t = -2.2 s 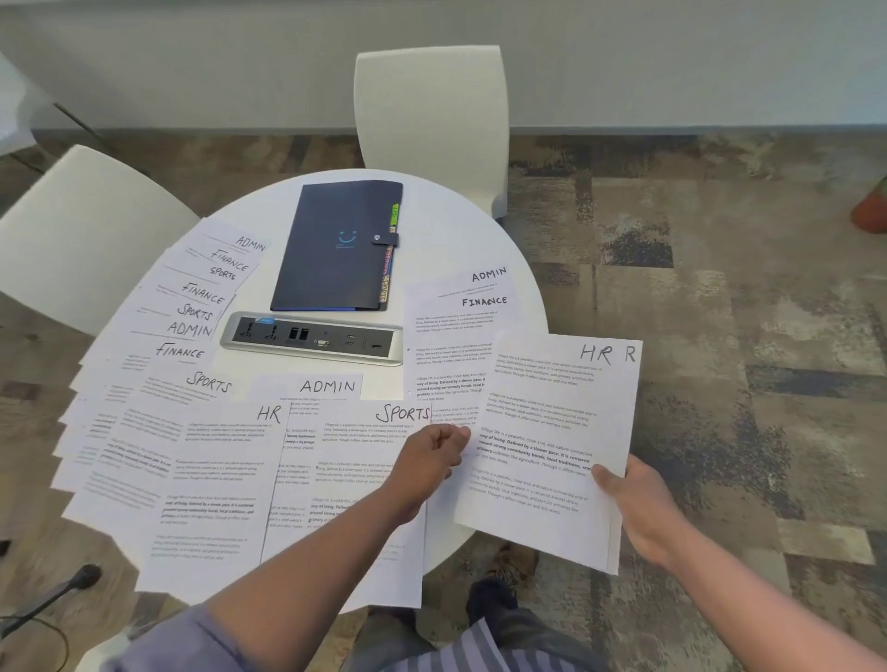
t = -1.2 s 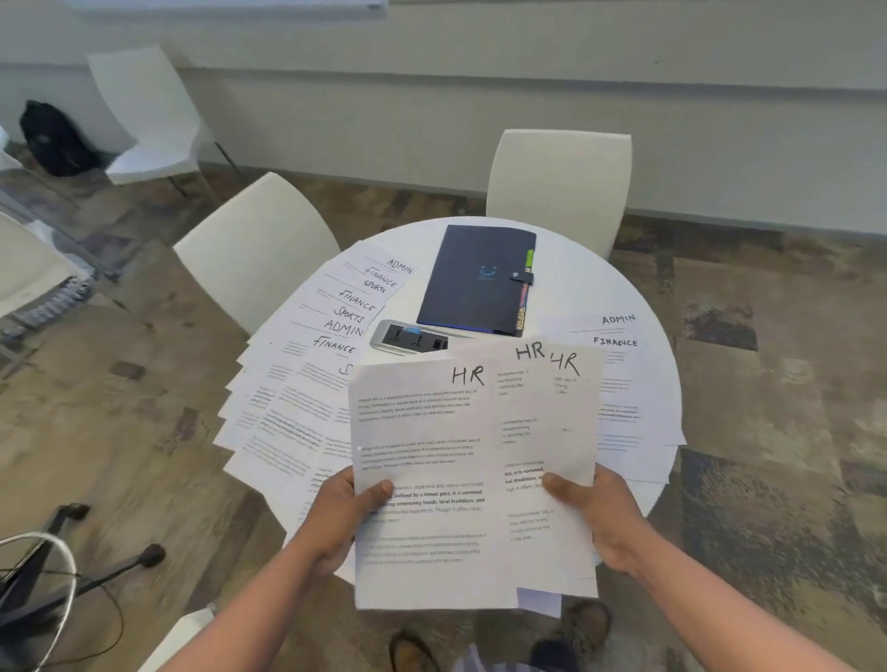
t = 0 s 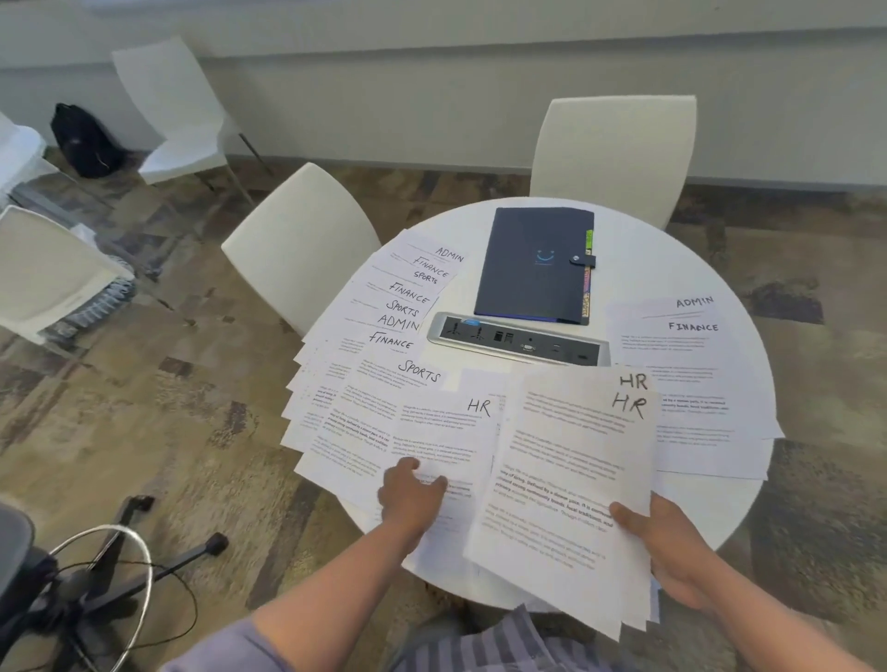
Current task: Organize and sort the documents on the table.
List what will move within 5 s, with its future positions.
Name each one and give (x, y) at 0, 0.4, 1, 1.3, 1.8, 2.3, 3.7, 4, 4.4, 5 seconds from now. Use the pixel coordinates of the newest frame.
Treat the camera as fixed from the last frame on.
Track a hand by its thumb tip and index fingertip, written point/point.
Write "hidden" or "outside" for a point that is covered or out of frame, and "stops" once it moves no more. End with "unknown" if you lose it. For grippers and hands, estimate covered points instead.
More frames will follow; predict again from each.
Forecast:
stack of HR papers: (568, 492) (560, 481) (564, 476) (590, 440) (657, 435) (664, 466) (545, 466) (497, 403) (478, 374) (469, 383)
HR paper sheet: (441, 478) (427, 473) (420, 427) (421, 346) (523, 456) (563, 458) (547, 469) (498, 406) (477, 375) (464, 381)
left hand: (441, 475)/(411, 464) (429, 478)/(381, 451) (396, 408)/(397, 413) (382, 344)/(387, 338) (482, 417)/(484, 407) (505, 430)/(488, 397) (483, 454)/(490, 449) (441, 408)/(442, 384) (421, 396)/(420, 368) (393, 369)/(396, 351)
right hand: (611, 505)/(602, 489) (595, 503)/(595, 483) (601, 497)/(601, 480) (631, 462)/(633, 445) (632, 462)/(634, 438) (657, 457)/(630, 430) (599, 476)/(590, 461) (583, 493)/(582, 468) (551, 458)/(557, 428) (543, 428)/(533, 410)

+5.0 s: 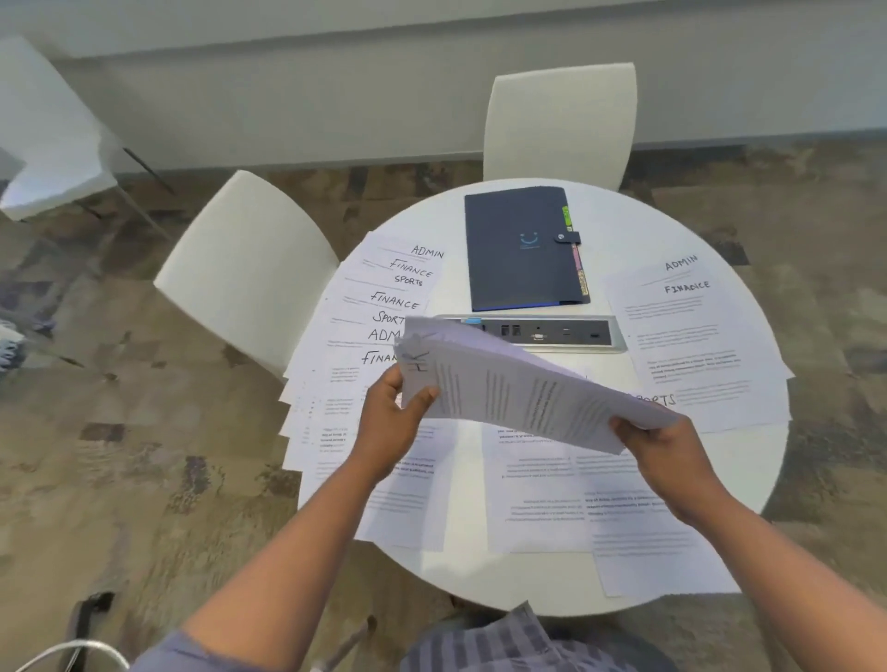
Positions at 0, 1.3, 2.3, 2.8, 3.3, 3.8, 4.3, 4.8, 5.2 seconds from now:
stack of HR papers: (524, 391) (538, 415) (548, 406) (539, 445) (541, 444) (532, 471) (566, 396) (692, 436) (704, 408)
HR paper sheet: (524, 391) (538, 415) (548, 406) (539, 445) (541, 444) (532, 471) (566, 396) (692, 436) (704, 408)
left hand: (431, 392)/(430, 371) (454, 424)/(462, 409) (453, 399)/(467, 383) (458, 448)/(468, 437) (449, 458)/(462, 449) (446, 469)/(456, 455) (449, 355)/(471, 369) (603, 347)/(583, 283) (613, 435)/(626, 415)
right hand: (614, 423)/(607, 407) (620, 458)/(604, 436) (638, 436)/(631, 425) (625, 481)/(615, 467) (627, 494)/(609, 477) (622, 509)/(605, 499) (662, 428)/(713, 346) (762, 395)/(739, 396) (770, 423)/(754, 414)

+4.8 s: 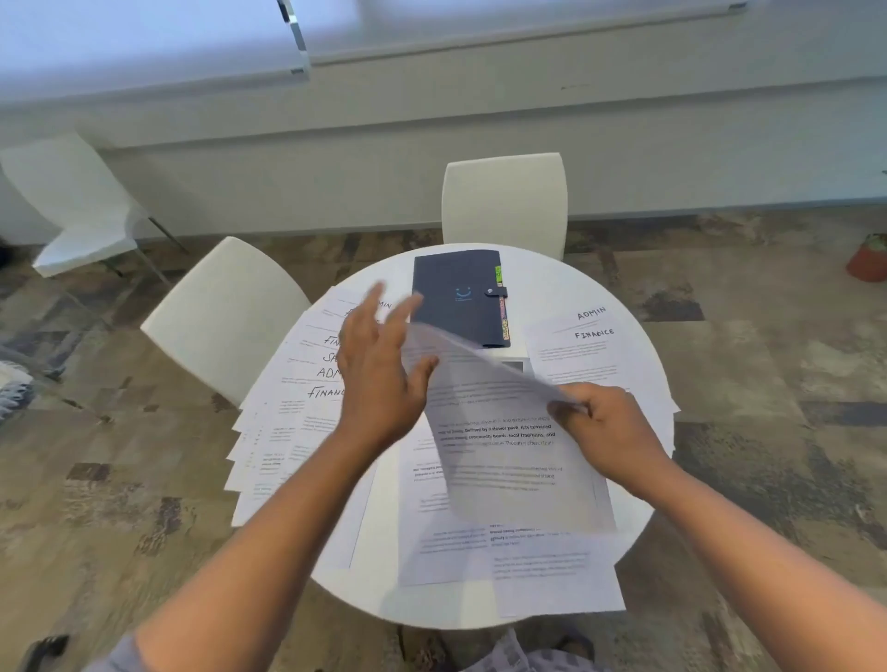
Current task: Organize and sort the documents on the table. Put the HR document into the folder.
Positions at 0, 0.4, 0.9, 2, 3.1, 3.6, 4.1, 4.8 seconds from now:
stack of HR papers: (506, 436) (525, 417) (483, 467) (509, 379) (556, 320) stops
HR paper sheet: (506, 436) (525, 417) (483, 467) (509, 379) (556, 320) stops
left hand: (428, 363)/(411, 315) (453, 438)/(465, 422) (425, 472)/(440, 472) (448, 402)/(447, 402) (501, 297)/(497, 298) (512, 282)/(477, 298) (506, 287)/(484, 294) (495, 310)/(491, 286)
right hand: (557, 403)/(540, 403) (577, 429)/(563, 421) (531, 474)/(521, 460) (548, 396)/(541, 394) (588, 326)/(583, 325) stops

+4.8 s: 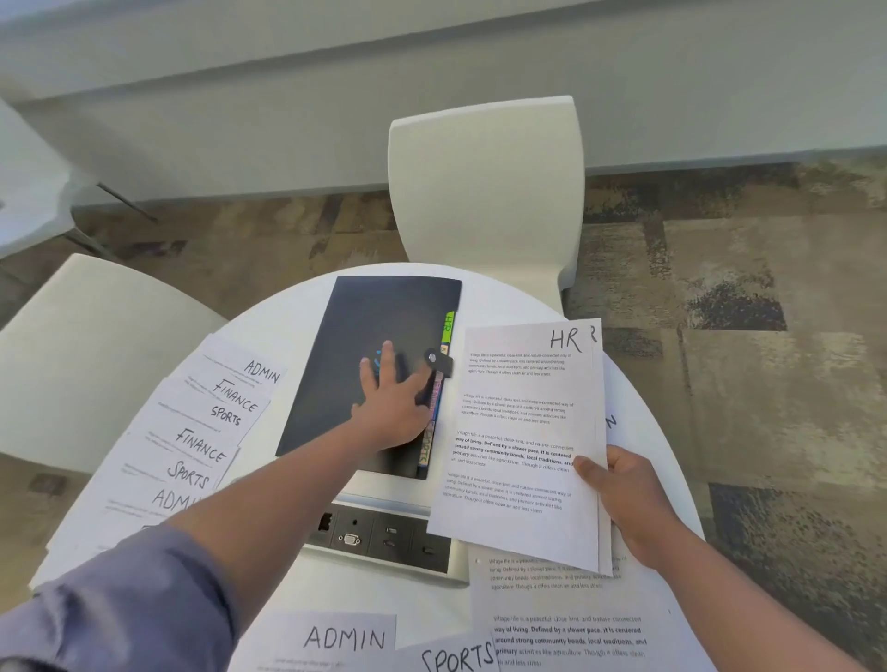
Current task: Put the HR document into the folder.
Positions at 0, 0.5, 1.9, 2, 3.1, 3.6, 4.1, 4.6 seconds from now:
stack of HR papers: (527, 441) (525, 439) (487, 415) (459, 431) outside outside outside outside
HR paper sheet: (527, 441) (525, 439) (487, 415) (459, 431) outside outside outside outside
dark blue expanding folder: (374, 371) (373, 371) (295, 389) (260, 420) outside outside outside outside
left hand: (423, 410)/(425, 360) (417, 478)/(400, 381) (181, 460)/(221, 376) (138, 489)/(177, 406) outside outside outside outside
right hand: (578, 459)/(569, 455) (578, 459)/(568, 452) (552, 445)/(538, 445) (536, 467)/(515, 470) unknown

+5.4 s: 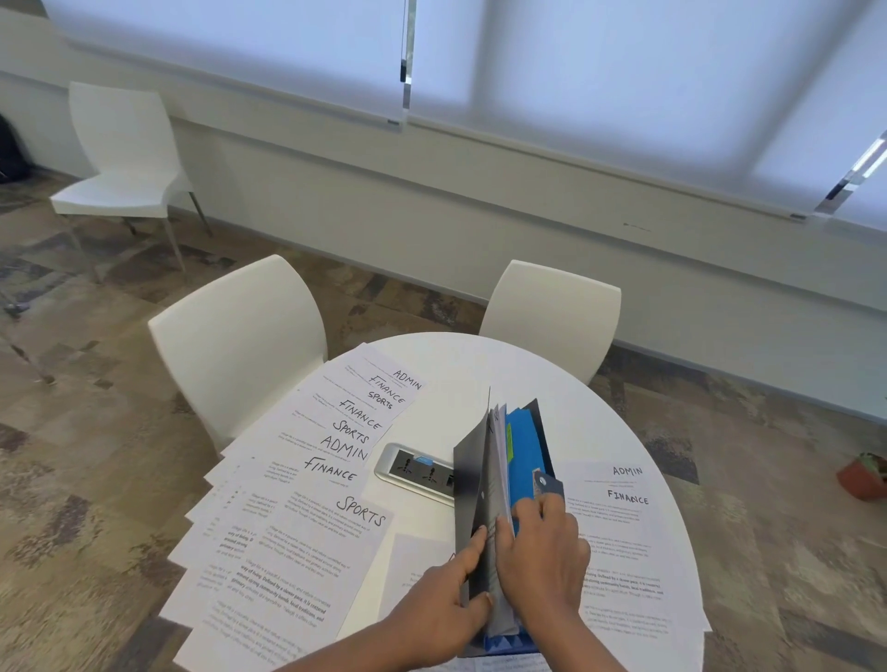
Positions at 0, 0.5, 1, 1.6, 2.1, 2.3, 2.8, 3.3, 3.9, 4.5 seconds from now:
stack of HR papers: (499, 506) (492, 518) (477, 513) (472, 516) (501, 516) (501, 524) hidden hidden hidden hidden
dark blue expanding folder: (499, 515) (496, 518) (489, 516) (490, 526) (514, 537) (520, 541) (528, 545) (529, 546) (536, 537) (524, 496)
left hand: (492, 592)/(486, 518) (486, 589)/(484, 522) (503, 598)/(480, 524) (486, 584)/(477, 521) (521, 591)/(490, 523) (520, 598)/(490, 523) (497, 583)/(485, 524) (497, 585)/(492, 523) (525, 596)/(500, 515) (449, 565)/(436, 555)
right hand: (500, 534)/(512, 538) (511, 513)/(510, 530) (492, 516)/(497, 531) (503, 524)/(515, 473) (529, 509)/(532, 473) (529, 514)/(533, 473) (529, 518)/(532, 476) (543, 495)/(538, 491) (506, 574)/(506, 520) (564, 534)/(551, 481)

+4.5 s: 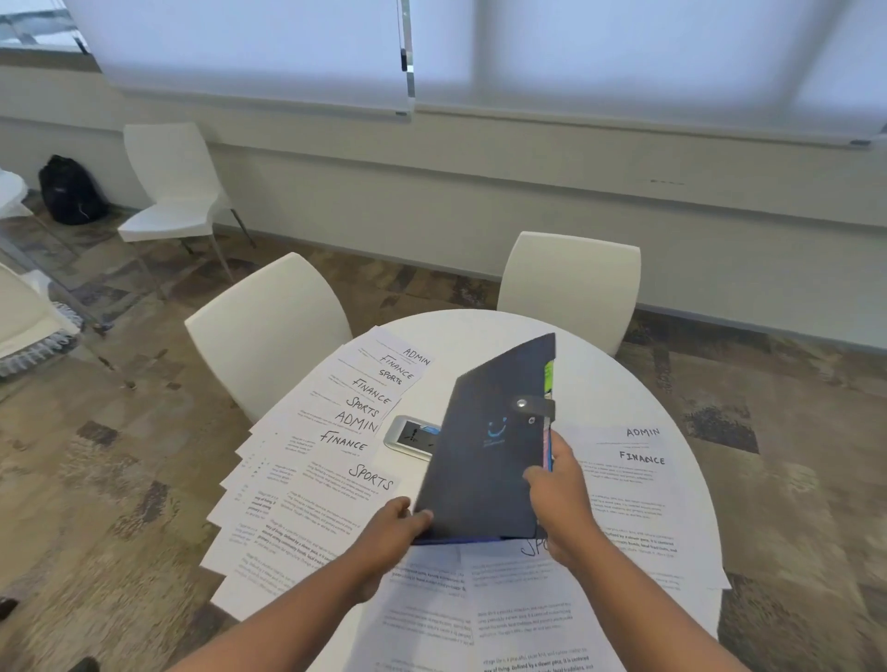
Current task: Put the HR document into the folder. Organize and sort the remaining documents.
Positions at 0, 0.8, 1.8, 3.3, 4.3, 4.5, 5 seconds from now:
dark blue expanding folder: (492, 446) (472, 445) (485, 404) stops
SPORTS paper sheet: (527, 617) (527, 617) (527, 617) (533, 655) (528, 660) (512, 648) (439, 644)
left hand: (430, 515)/(423, 509) (396, 486)/(404, 477) (411, 449)/(416, 427) outside (480, 665)/(491, 647) (457, 652)/(470, 639) (370, 659)/(369, 656)
right hand: (537, 483)/(524, 433) (515, 513)/(520, 490) (528, 484)/(523, 457) outside outside/(600, 669) outside/(598, 638) (502, 649)/(489, 643)

